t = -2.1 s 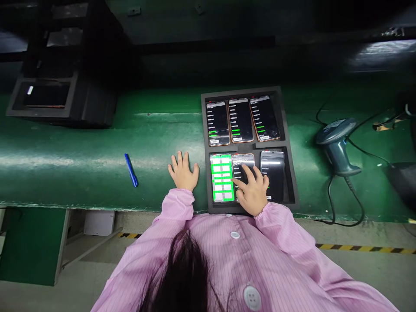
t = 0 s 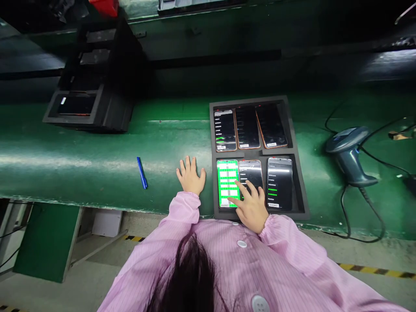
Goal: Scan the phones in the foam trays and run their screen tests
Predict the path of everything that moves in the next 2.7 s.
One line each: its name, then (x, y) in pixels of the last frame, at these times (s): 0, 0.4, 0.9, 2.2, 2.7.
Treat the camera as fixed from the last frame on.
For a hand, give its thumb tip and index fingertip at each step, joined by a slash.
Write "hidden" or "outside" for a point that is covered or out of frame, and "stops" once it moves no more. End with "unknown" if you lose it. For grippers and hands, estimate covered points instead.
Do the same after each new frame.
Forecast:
right hand: (238, 206)/(227, 199) (238, 187)/(228, 180) (234, 168)/(225, 161) (235, 195)/(226, 184) (237, 189)/(230, 179)

